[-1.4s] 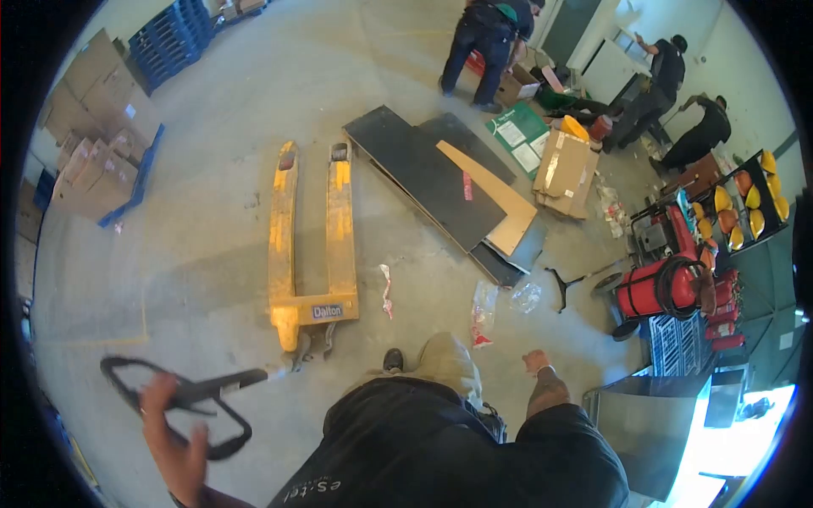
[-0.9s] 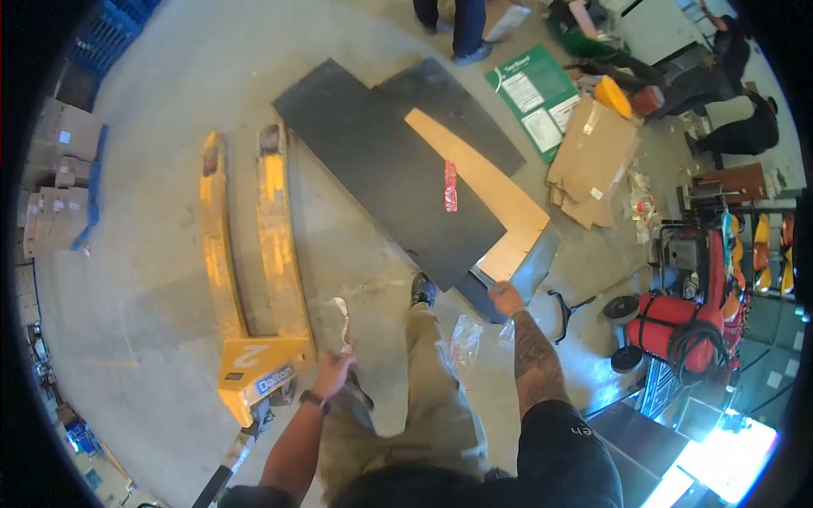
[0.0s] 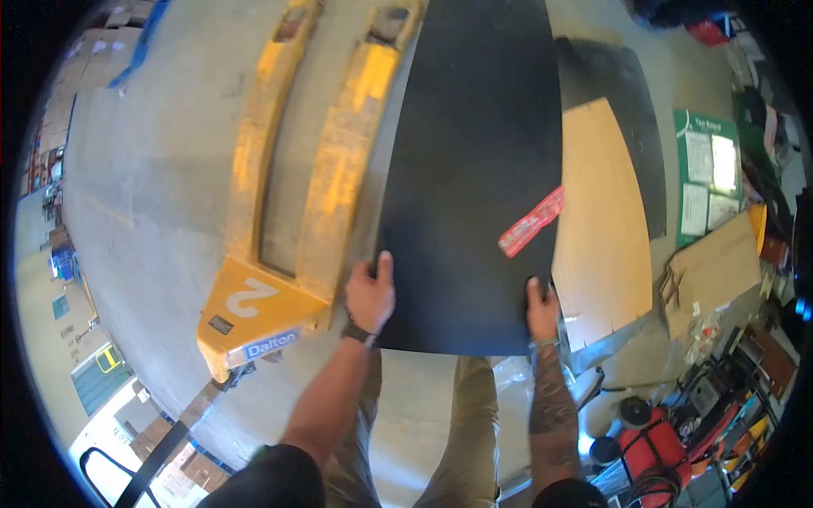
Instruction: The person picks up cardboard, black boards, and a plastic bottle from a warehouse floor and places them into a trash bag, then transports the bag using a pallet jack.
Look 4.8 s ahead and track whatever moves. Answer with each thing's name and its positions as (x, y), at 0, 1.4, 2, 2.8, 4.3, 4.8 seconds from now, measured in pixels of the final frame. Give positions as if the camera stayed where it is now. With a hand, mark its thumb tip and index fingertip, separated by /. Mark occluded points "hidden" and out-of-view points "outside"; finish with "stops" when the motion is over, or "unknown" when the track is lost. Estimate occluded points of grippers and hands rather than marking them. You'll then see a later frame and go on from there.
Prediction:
long black board with red tape: (473, 171) (339, 118) (339, 118) (321, 86) (303, 104) (303, 104)
light wooden board: (602, 222) (602, 222) (602, 222) (602, 222) (602, 222) (573, 227)
left hand: (387, 257)/(377, 273) (318, 503)/(317, 495) (265, 134)/(264, 139) (258, 87)/(250, 101) (523, 358)/(517, 355) (490, 358)/(483, 356)
right hand: (535, 281)/(532, 285) outside (381, 134)/(393, 137) (352, 99)/(369, 97) (588, 344)/(577, 344) (603, 345)/(581, 337)

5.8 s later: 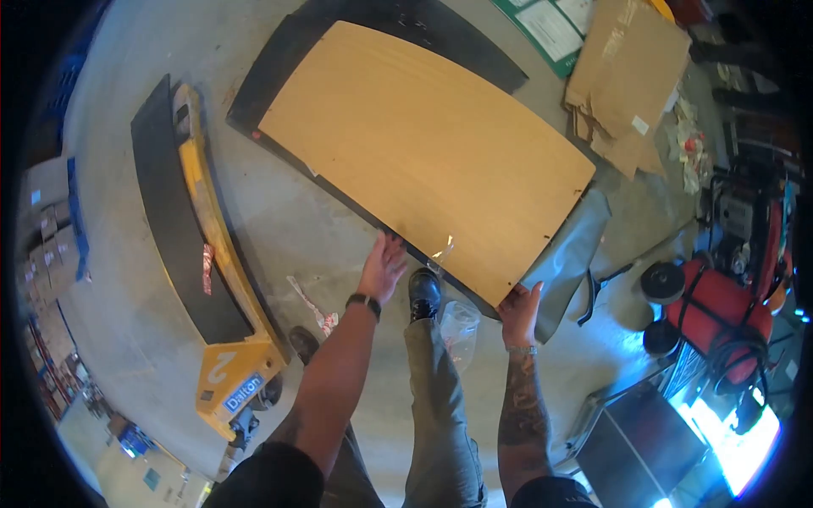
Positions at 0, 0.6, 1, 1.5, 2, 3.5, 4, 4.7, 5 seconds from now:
light wooden board: (426, 155) (387, 121) (316, 158) (215, 265) (191, 284) (172, 188) stops
short speckled black board: (314, 80) (314, 80) (314, 80) (314, 80) (314, 80) (314, 80) (323, 118) (319, 133) (336, 136)
crumpled printed plastic banner: (572, 260) (428, 291) (473, 300) (234, 239) (185, 329) (214, 262) stops
left hand: (381, 238)/(394, 239) (390, 169)/(390, 167) (258, 226)/(271, 214) (106, 356)/(117, 342) (107, 349)/(114, 345) (228, 404)/(234, 395) (276, 429)/(282, 427) (256, 219)/(244, 214) (281, 200)/(270, 212)
right hand: (541, 283)/(506, 282) (562, 313)/(502, 306) (609, 391)/(549, 335) (97, 380)/(150, 286) (146, 427)/(142, 406) (367, 220)/(392, 217) (355, 145)/(386, 139) (342, 166)/(372, 166) (342, 160)/(373, 168)

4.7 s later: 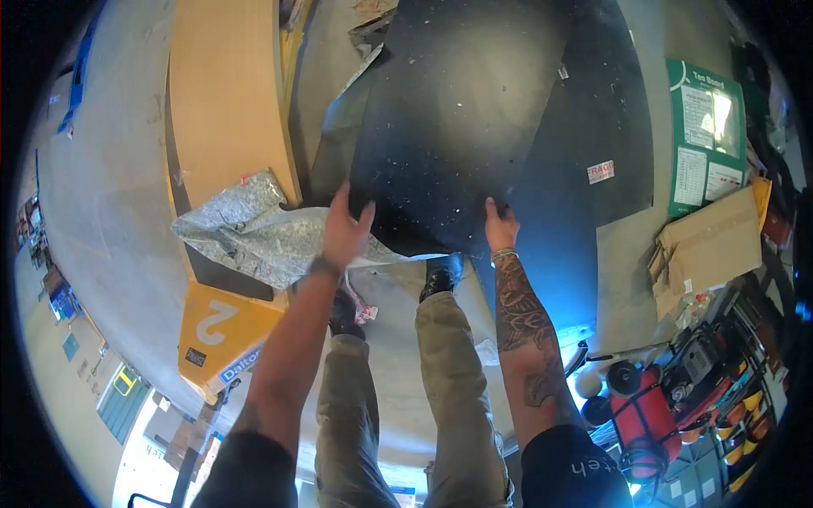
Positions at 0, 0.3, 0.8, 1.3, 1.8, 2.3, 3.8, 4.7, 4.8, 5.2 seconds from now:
short speckled black board: (451, 121) (458, 129) (415, 123) (231, 56) (181, 135) stops
long black board with chipped corners: (553, 241) (553, 241) (553, 241) (553, 241) (553, 241) (553, 241) (545, 312) outside outside hidden
left hand: (368, 214)/(345, 192) (392, 189)/(357, 185) (278, 342)/(250, 317) (282, 478)/(276, 465) (205, 446)/(230, 438) (194, 477)/(209, 459) (392, 499)/(384, 488) outside outside outside
right hand: (486, 198)/(502, 204) (490, 193)/(504, 211) (419, 217)/(428, 189) (70, 274)/(79, 237) (196, 455)/(198, 434) (440, 450)/(451, 441) (573, 409)/(569, 401) unknown

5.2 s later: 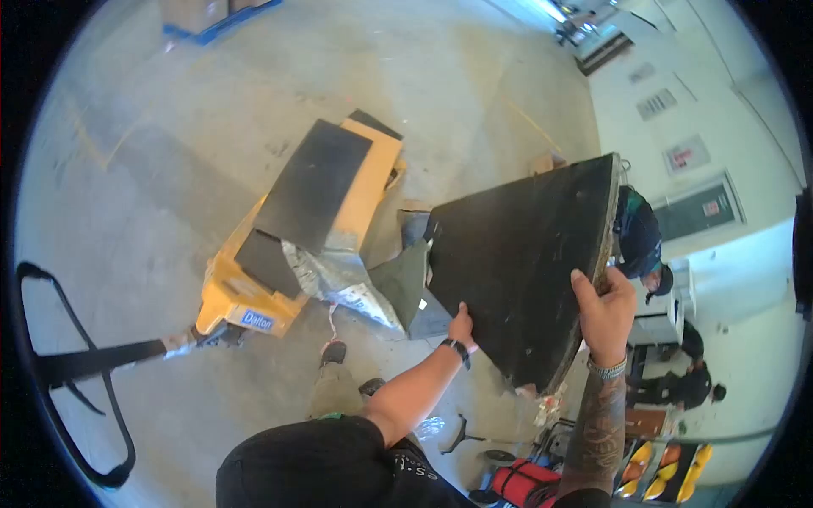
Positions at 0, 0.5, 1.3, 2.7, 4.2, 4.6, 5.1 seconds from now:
long black board with chipped corners: (521, 273) (343, 164) (258, 240) stops
black board with fragile sticker: (479, 268) (479, 268) (479, 268) (472, 284) (399, 121) (322, 189) (322, 189)
left hand: (461, 302)/(475, 309) (378, 269)/(380, 276) (297, 368)/(290, 372) (422, 365)/(414, 369) (324, 407)/(323, 410) (312, 395)/(311, 397) (381, 334)/(376, 344)
right hand: (581, 275)/(600, 297) (308, 212)/(316, 210) (442, 372)/(447, 368) (498, 310)/(493, 311) (429, 127)/(436, 122) (285, 323)/(290, 314) (465, 332)/(466, 335)

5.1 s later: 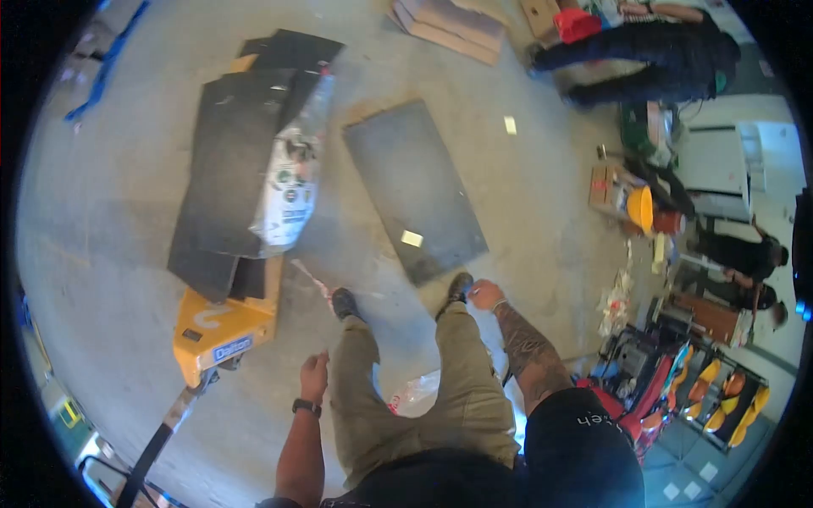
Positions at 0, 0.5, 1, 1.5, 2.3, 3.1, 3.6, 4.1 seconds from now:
dusty grey board: (414, 190) (417, 207) (411, 207) (402, 200) (232, 185) (217, 164) stops
black board with keys: hidden hidden hidden (461, 188) (461, 188) (422, 197) (426, 210) (396, 224)
left hand: (326, 354)/(328, 364) (405, 272)/(391, 274) (410, 258)/(402, 271) (423, 256)/(411, 270) (151, 288)/(134, 274) (401, 274)/(390, 277) (403, 253)/(397, 265) (348, 294)/(340, 315)
right hand: (465, 294)/(469, 294) (483, 246)/(491, 243) (475, 244)/(483, 245) (461, 264)/(452, 275) (291, 282)/(295, 281) (470, 250)/(478, 247) (476, 234)/(477, 244) (477, 295)/(466, 308)

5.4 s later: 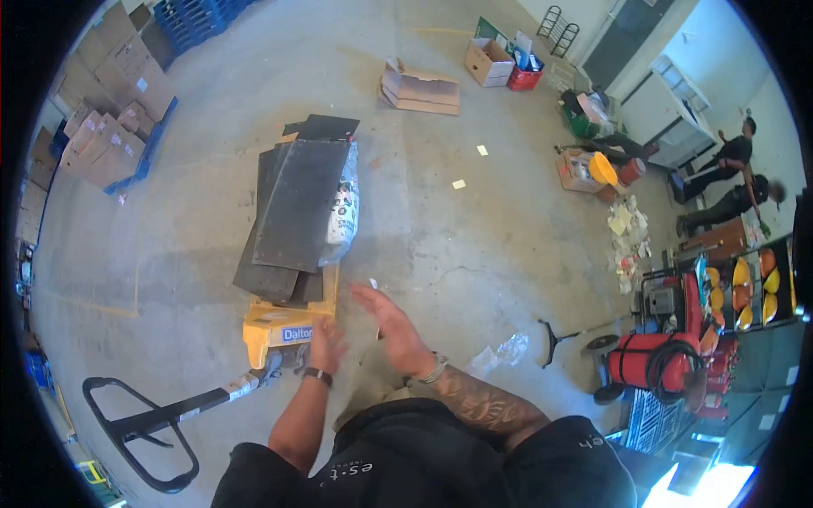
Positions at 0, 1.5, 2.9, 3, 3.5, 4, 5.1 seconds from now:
yellow pallet jack: (287, 315) (286, 323) (293, 304) (295, 309) (295, 323) (293, 327) (286, 248)
red and white tape strip: (364, 284) (364, 284) (546, 386) (543, 372) (501, 350) stops
left hand: (327, 314)/(346, 313) (135, 447)/(122, 430) (95, 382)/(93, 362) (106, 404)/(103, 383) (134, 433)/(131, 429) (162, 443)/(145, 426) (122, 257)/(110, 255)
right hand: (381, 313)/(355, 295) (481, 501)/(492, 491) (565, 460)/(567, 458) (579, 458)/(582, 454) (447, 507)/(453, 503) (453, 501)/(464, 497) (173, 221)/(168, 198)

